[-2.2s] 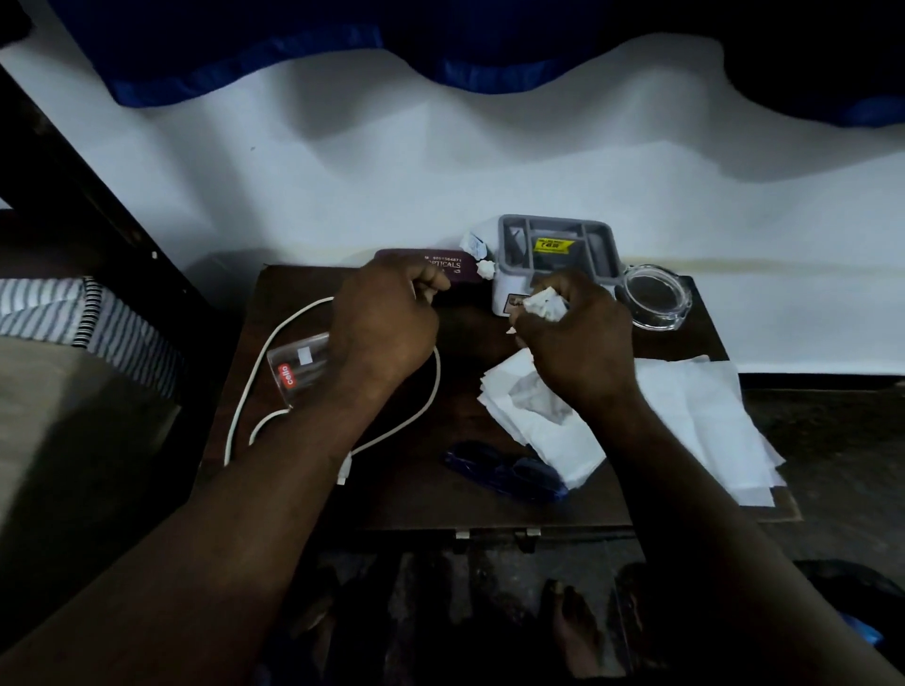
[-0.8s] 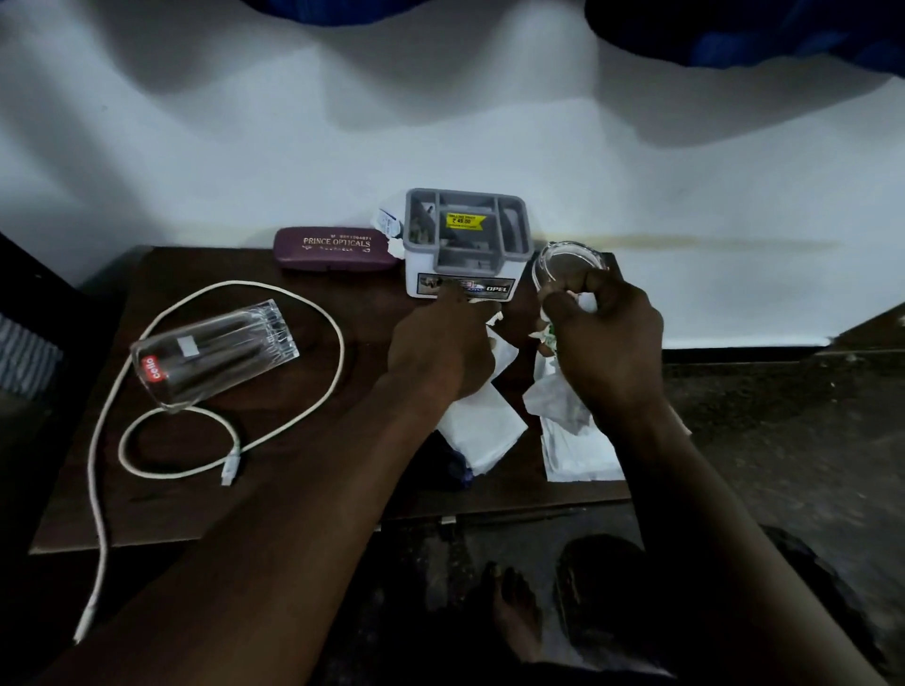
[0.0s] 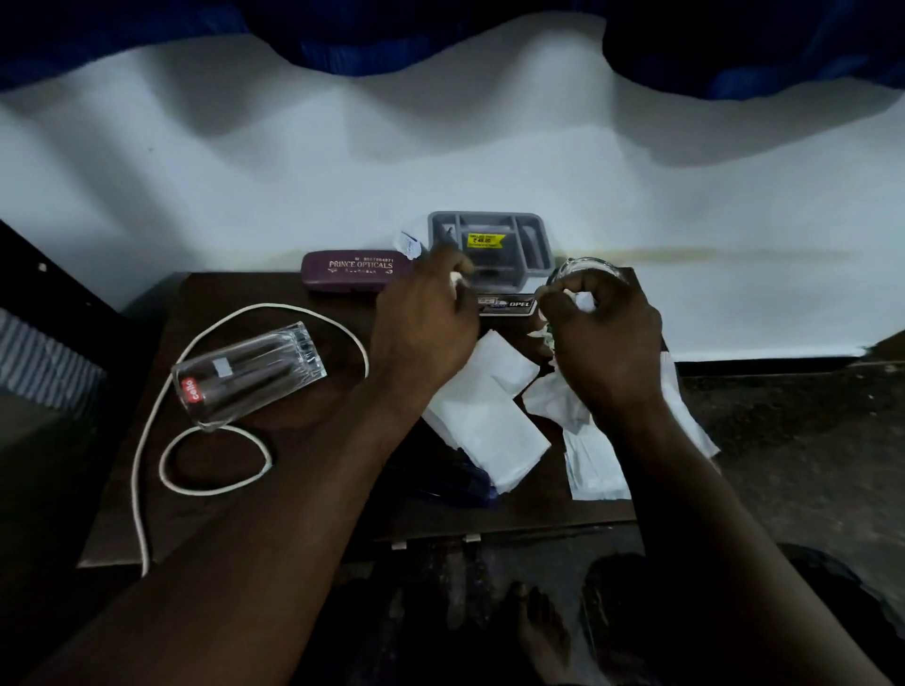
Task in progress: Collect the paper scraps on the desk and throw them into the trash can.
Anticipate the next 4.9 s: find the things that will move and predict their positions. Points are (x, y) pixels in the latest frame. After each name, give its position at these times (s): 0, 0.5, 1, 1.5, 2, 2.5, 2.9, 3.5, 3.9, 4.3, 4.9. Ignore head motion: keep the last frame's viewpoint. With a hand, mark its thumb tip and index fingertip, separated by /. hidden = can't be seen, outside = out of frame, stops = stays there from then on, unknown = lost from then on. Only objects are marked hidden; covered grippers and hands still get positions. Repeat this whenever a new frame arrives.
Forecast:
bunch of crumpled tissue and paper scraps: (552, 354) (508, 352) (506, 350) (487, 351) (484, 353) (481, 357) (483, 358) (493, 354) (514, 354) (513, 358) (510, 378)
wad of green-and-white paper scraps: (457, 280) (414, 262) hidden hidden hidden (367, 237) (352, 279) (405, 358) (413, 318) (420, 282) (400, 275)
left hand: (460, 284)/(468, 269) (408, 265)/(413, 242) (409, 255)/(405, 252) (374, 260)/(390, 247) (395, 263)/(404, 238) (394, 225)/(381, 237) (371, 276)/(363, 266) (448, 353)/(438, 377) (415, 285)/(420, 299) (442, 275)/(445, 255) (436, 296)/(418, 279)
right hand: (552, 292)/(545, 297) (498, 293)/(494, 303) (496, 294)/(488, 302) (472, 292)/(465, 300) (470, 296)/(466, 305) (467, 295)/(460, 302) (441, 300)/(467, 316) (457, 293)/(467, 310) (516, 296)/(503, 286) (499, 308)/(488, 273) (486, 325)/(481, 314)

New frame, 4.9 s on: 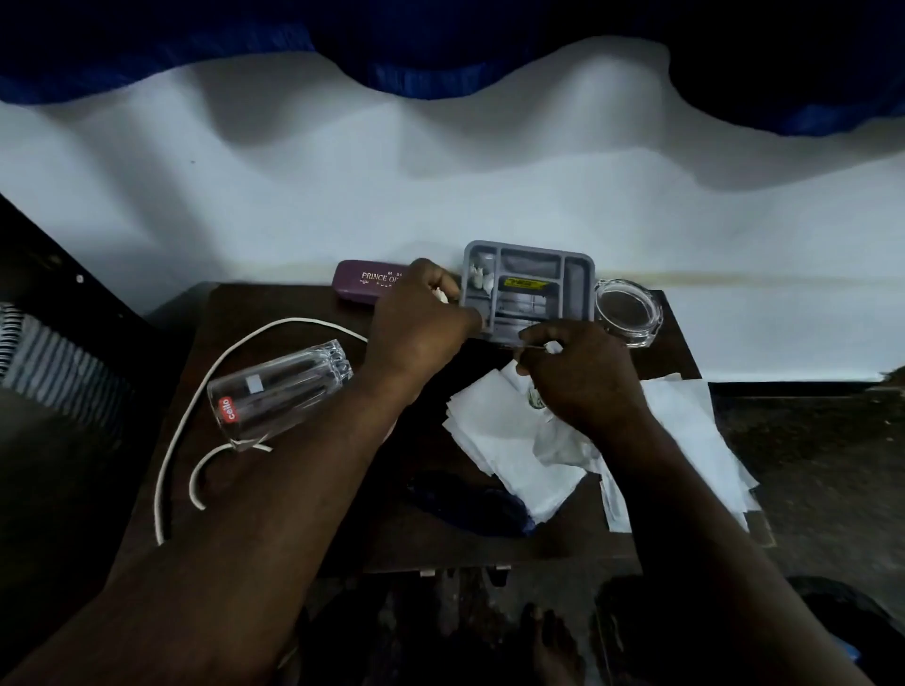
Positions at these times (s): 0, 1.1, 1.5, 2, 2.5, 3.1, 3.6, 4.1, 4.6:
grey plastic compartment organizer: (527, 290) (530, 268) (525, 244) (544, 252) (534, 253) (522, 257) (525, 269) (516, 294) (527, 297)
bunch of crumpled tissue and paper scraps: (547, 403) (582, 327) (526, 339) (484, 373) (493, 367) (581, 373) (596, 370) (560, 358) (544, 374)
wad of green-and-white paper scraps: (440, 296) (437, 340) (437, 335) (451, 342) (449, 341) (447, 338) (436, 339) (438, 346) (444, 343)
left hand: (475, 318)/(458, 300) (492, 315)/(475, 295) (482, 274)/(466, 290) (490, 294)/(487, 318) (493, 291)/(493, 291) (485, 279)/(479, 296) (458, 250)/(479, 284) (469, 248)/(481, 292) (485, 272)/(481, 308)
right hand: (525, 349)/(518, 336) (567, 307)/(559, 278) (501, 324)/(487, 296) (446, 362)/(469, 296) (467, 350)/(475, 321) (569, 314)/(582, 329) (593, 324)/(600, 336) (527, 354)/(523, 317) (528, 330)/(541, 350)

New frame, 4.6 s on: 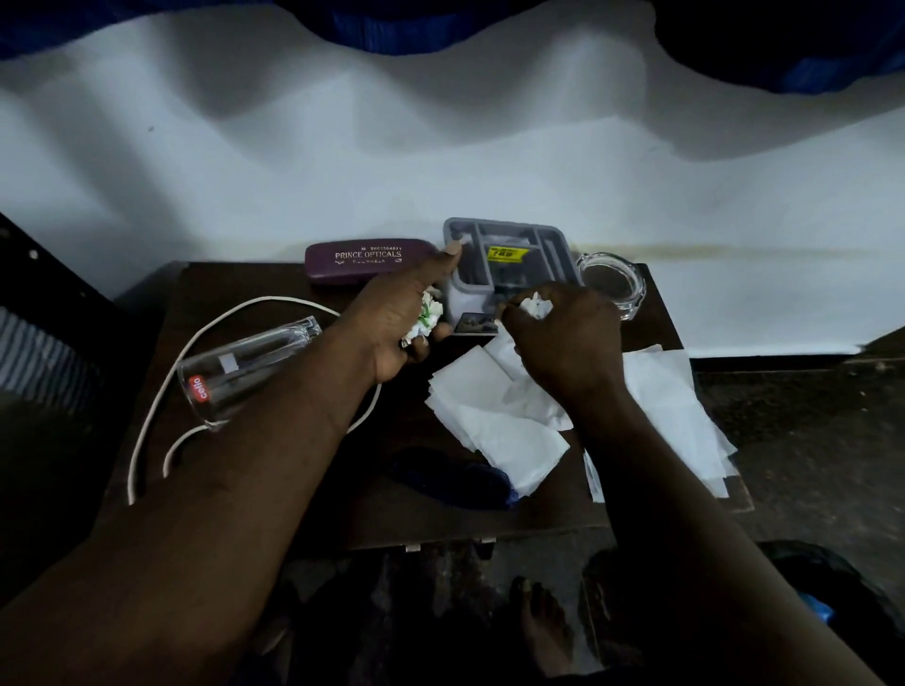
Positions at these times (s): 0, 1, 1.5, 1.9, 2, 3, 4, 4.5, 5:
bunch of crumpled tissue and paper scraps: (526, 347) (541, 327) (611, 332) (630, 340) (634, 341) hidden outside (792, 682) (792, 682)
wad of green-and-white paper scraps: (424, 317) (419, 335) (477, 356) (537, 377) (565, 384) hidden (817, 669) (836, 653) (877, 678)
left hand: (464, 242)/(461, 280) (439, 277)/(424, 287) (432, 323)/(420, 319) (555, 344)/(582, 354) (596, 312)/(618, 351) outside (825, 656)/(794, 632) (822, 639)/(794, 620) (884, 626)/(857, 619)
right hand: (510, 302)/(523, 322) (537, 273)/(533, 277) (698, 248)/(651, 279) unknown

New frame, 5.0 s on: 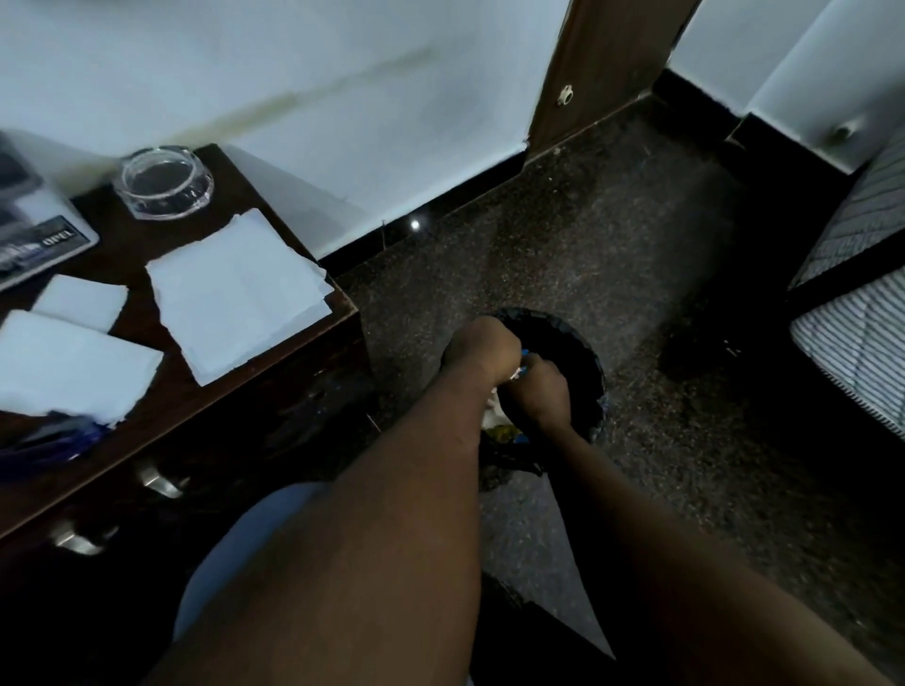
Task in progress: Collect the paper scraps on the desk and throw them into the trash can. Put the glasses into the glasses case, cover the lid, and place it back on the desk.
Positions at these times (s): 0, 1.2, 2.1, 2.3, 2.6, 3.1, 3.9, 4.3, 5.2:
left hand: (500, 336)/(499, 343) outside outside outside outside outside outside outside outside
right hand: (502, 375)/(514, 366) outside outside outside outside outside outside outside outside

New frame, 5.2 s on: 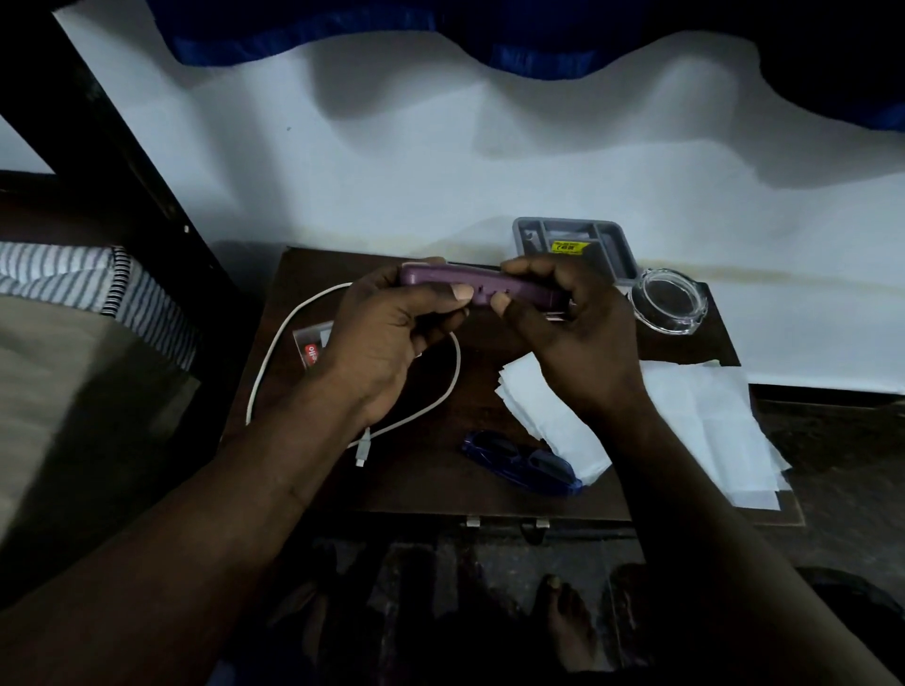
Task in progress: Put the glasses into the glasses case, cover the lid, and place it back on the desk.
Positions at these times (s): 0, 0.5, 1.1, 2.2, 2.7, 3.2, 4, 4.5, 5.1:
maroon glasses case: (482, 286) (482, 290) (472, 292) (487, 285) (480, 283) (481, 282) (450, 262) (468, 274) (459, 274)
blue-framed glasses: (522, 463) (522, 463) (522, 463) (522, 463) (522, 463) (522, 463) (522, 463) (503, 439) (518, 421)
left hand: (463, 297)/(453, 269) (456, 298)/(456, 279) (446, 296)/(451, 282) (437, 350)/(457, 281) (419, 262)/(443, 268) (434, 310)/(451, 284) (387, 245)/(406, 249) (403, 257)/(424, 262) (392, 251)/(417, 260)
right hand: (504, 297)/(512, 265) (504, 286)/(513, 266) (490, 281)/(496, 275) (576, 238)/(536, 280) (534, 276)/(525, 278) (535, 331)/(544, 272) (503, 414)/(526, 403) (507, 443)/(513, 424) (511, 402)/(505, 396)

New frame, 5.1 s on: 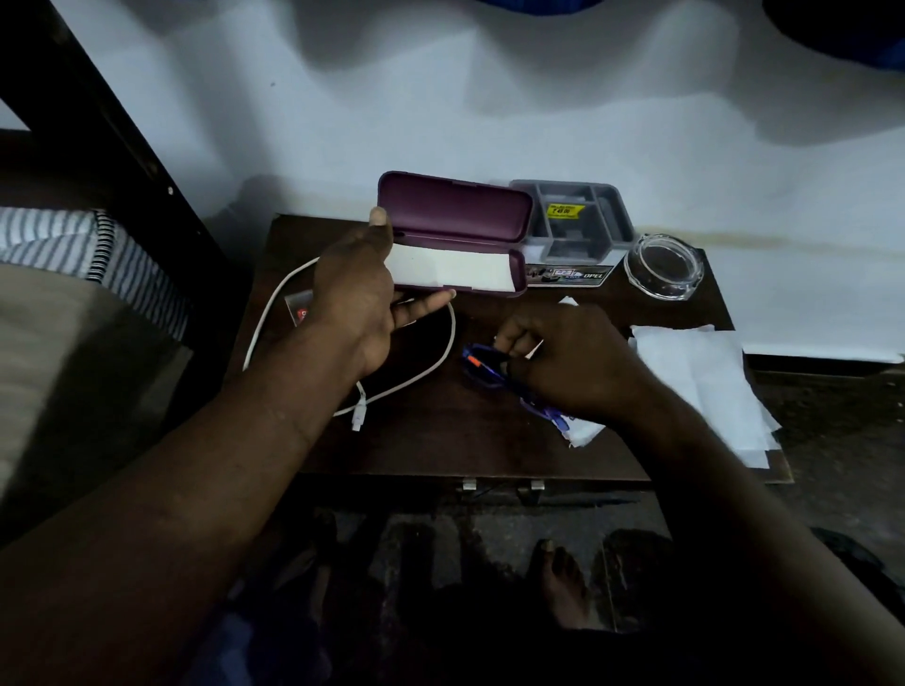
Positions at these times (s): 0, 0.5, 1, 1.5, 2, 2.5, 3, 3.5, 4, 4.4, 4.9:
maroon glasses case: (452, 235) (494, 297) (484, 282) (480, 274) (482, 249) (479, 249) (469, 260) (459, 242) (460, 238) (464, 227) (425, 215)
blue-framed glasses: (513, 386) (510, 307) (488, 311) (480, 303) (474, 280) (474, 280) hidden hidden hidden hidden hidden
left hand: (384, 210)/(410, 221) (450, 257)/(475, 278) (435, 253)/(461, 271) (431, 246)/(455, 269) (411, 231)/(434, 242) (362, 194)/(442, 235) (438, 245)/(431, 235) (428, 209)/(436, 248) (425, 213)/(424, 244) (430, 228)/(407, 194) (398, 240)/(380, 213)
right hand: (506, 365)/(500, 358) (511, 277)/(502, 270) (494, 273)/(505, 286) (492, 295)/(491, 280) (573, 228)/(570, 249) (575, 207)/(535, 227) (513, 246)/(518, 237) (512, 229)/(499, 246) (508, 228)/(503, 238) (514, 220)/(511, 228) (487, 232)/(508, 220)

